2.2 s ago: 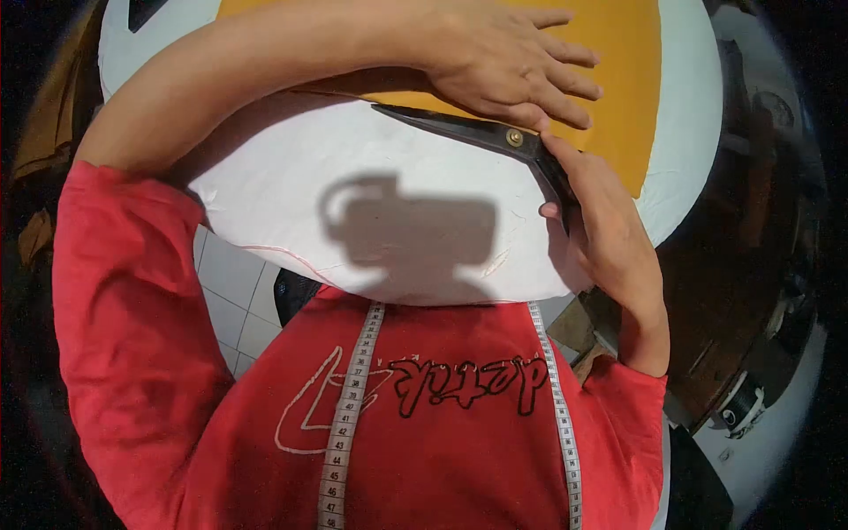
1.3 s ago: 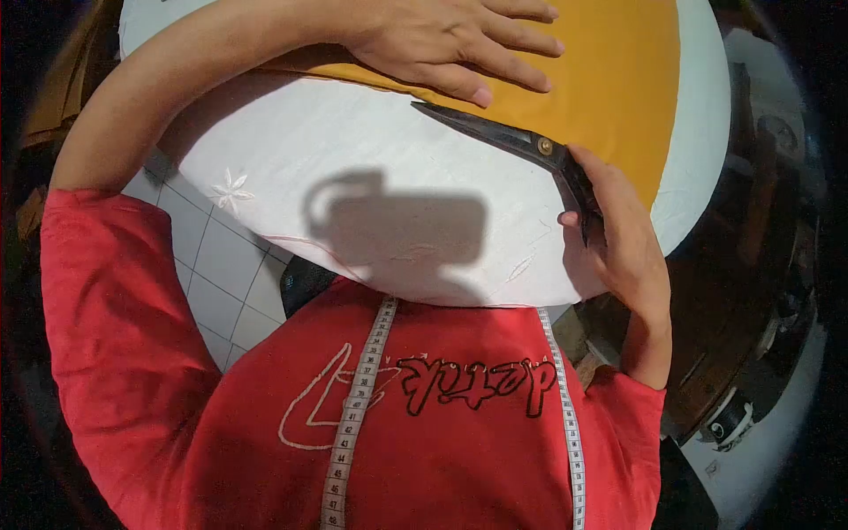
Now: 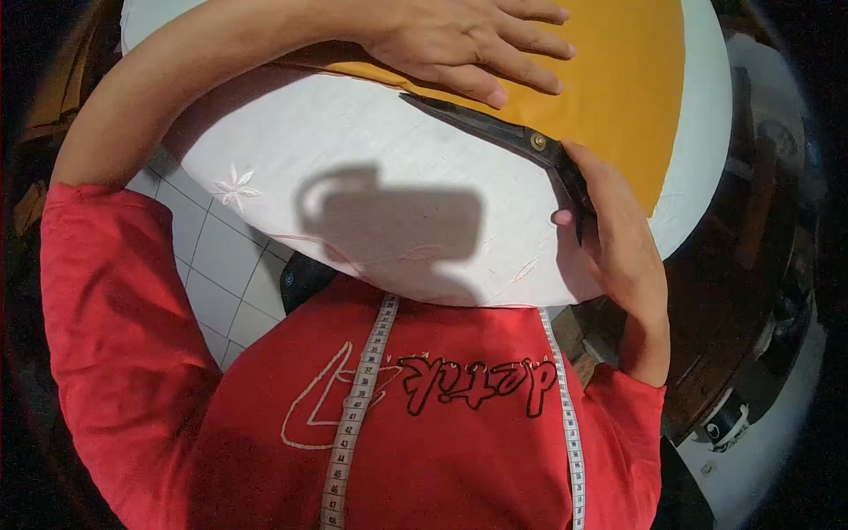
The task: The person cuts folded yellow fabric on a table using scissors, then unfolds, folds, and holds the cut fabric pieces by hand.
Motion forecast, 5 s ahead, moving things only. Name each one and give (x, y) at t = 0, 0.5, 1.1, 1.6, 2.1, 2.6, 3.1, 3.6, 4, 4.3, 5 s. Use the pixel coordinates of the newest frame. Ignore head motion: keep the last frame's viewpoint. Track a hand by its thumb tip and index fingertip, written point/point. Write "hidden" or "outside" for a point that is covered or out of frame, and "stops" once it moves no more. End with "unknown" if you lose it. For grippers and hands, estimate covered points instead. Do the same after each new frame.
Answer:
black tailor scissors: (537, 142) (522, 129) (507, 108) (510, 114) (510, 106) (507, 102) (502, 99) (492, 88) (457, 71) (449, 65) (412, 47)
right hand: (567, 210)/(569, 146) (561, 204)/(557, 135) (544, 188)/(542, 114) (545, 191)/(546, 121) (548, 183)/(543, 112) (546, 179)/(539, 106) (540, 174)/(536, 104) (530, 169)/(525, 94) (503, 158)/(491, 75) (498, 156)/(481, 69) (471, 136)/(446, 46)

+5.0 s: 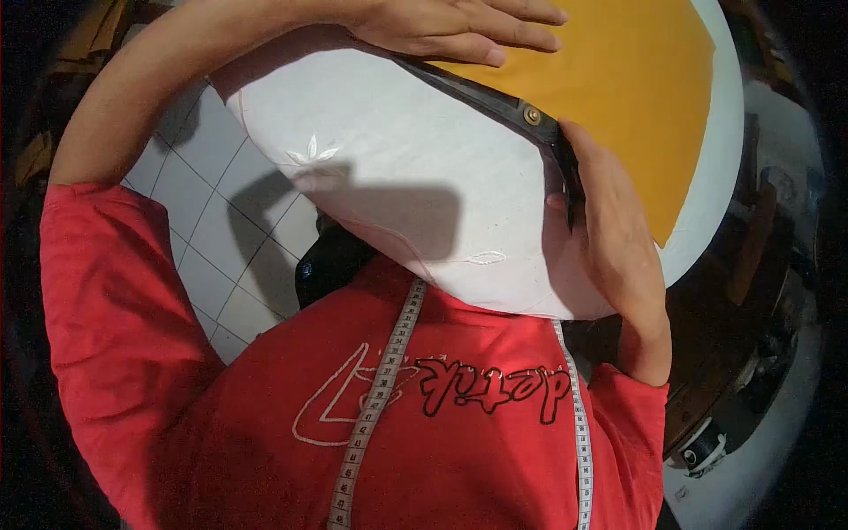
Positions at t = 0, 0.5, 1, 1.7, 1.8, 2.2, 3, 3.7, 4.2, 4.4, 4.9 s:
black tailor scissors: (531, 117) (561, 141) (556, 137) (551, 132) (551, 133) (535, 119) (533, 116) (518, 145) (728, 168) (723, 157) (717, 156)
left hand: (514, 52)/(548, 44) (536, 75)/(564, 40) unknown
right hand: (566, 198)/(566, 129) (586, 206)/(588, 151) unknown

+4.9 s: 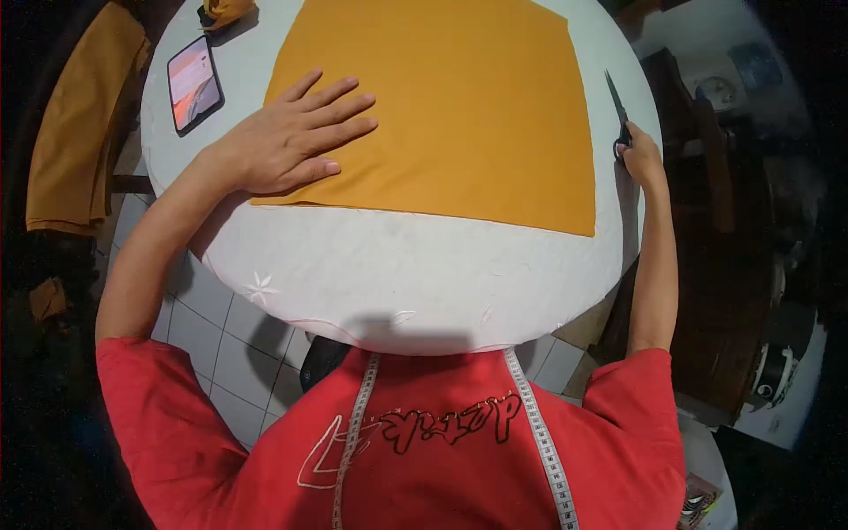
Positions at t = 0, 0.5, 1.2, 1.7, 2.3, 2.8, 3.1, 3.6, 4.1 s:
black tailor scissors: (621, 115) (640, 135) stops
left hand: (337, 167)/(366, 121) (344, 169)/(375, 121) (345, 164)/(373, 123) (344, 165)/(373, 123) (346, 164)/(376, 123) (347, 161)/(373, 111) (378, 52)/(396, 9) outside outside
right hand: (629, 145)/(631, 126) (593, 96)/(590, 82) (541, 14)/(542, 16) (552, 13)/(553, 16) (557, 12)/(554, 13) (560, 10)/(552, 3) (578, 33)/(559, 17) (577, 64)/(553, 44) (585, 60)/(570, 40)

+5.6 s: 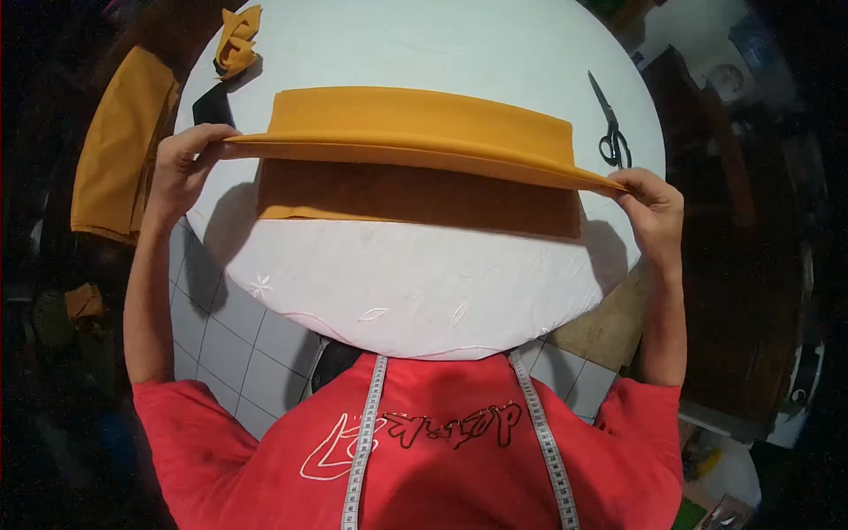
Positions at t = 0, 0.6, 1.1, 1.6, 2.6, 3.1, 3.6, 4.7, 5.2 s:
large folded yellow fabric panel: (421, 156) (435, 89) hidden hidden (440, 127) (442, 137) (441, 116) stops
left hand: (220, 148)/(234, 134) (143, 24)/(162, 1) unknown

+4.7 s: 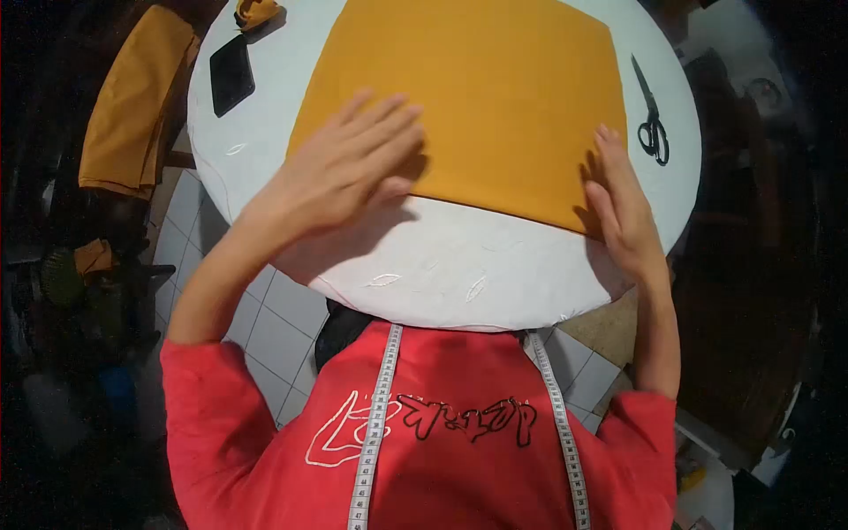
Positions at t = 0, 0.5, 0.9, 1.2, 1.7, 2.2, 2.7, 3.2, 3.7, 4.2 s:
black tailor scissors: (651, 111) (651, 111) (651, 111) (651, 111) (651, 111) (653, 111) (687, 135) (676, 252) (663, 276) (659, 270)
left hand: (409, 190)/(415, 125) (494, 200)/(500, 129) (499, 204)/(504, 129) (494, 203)/(502, 130) (492, 199)/(505, 125) (495, 202)/(512, 130) (527, 185)/(546, 133) (600, 217)/(623, 197) (597, 222)/(624, 204) (598, 230)/(622, 209)
right hand: (590, 186)/(594, 136) (545, 173)/(545, 127) (574, 188)/(576, 142) (533, 188)/(529, 135) (604, 179)/(606, 144) (653, 134)/(655, 131) (686, 158)/(684, 141) (667, 306)/(685, 256) (655, 327)/(670, 275) (653, 316)/(666, 267)

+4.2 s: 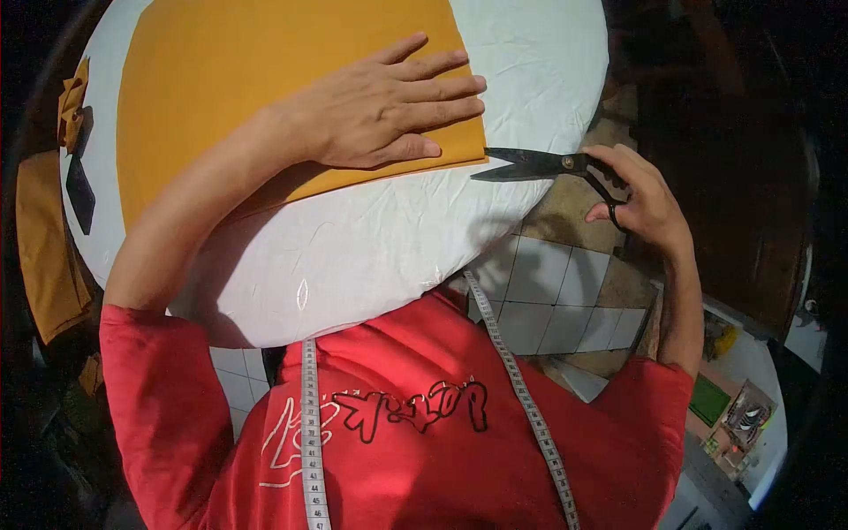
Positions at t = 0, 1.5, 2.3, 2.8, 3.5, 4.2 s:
black tailor scissors: (567, 163) (565, 119) (565, 130) (555, 155) (560, 142) (551, 141)
left hand: (437, 149)/(472, 102) (488, 112)/(516, 72) (496, 111)/(520, 73) (500, 146)/(538, 104) (498, 142)/(556, 100) (515, 132)/(547, 91)
right hand: (590, 219)/(584, 152) (613, 147)/(581, 103) (611, 163)/(582, 114) (596, 191)/(574, 140) (609, 174)/(578, 129) (599, 176)/(570, 126)

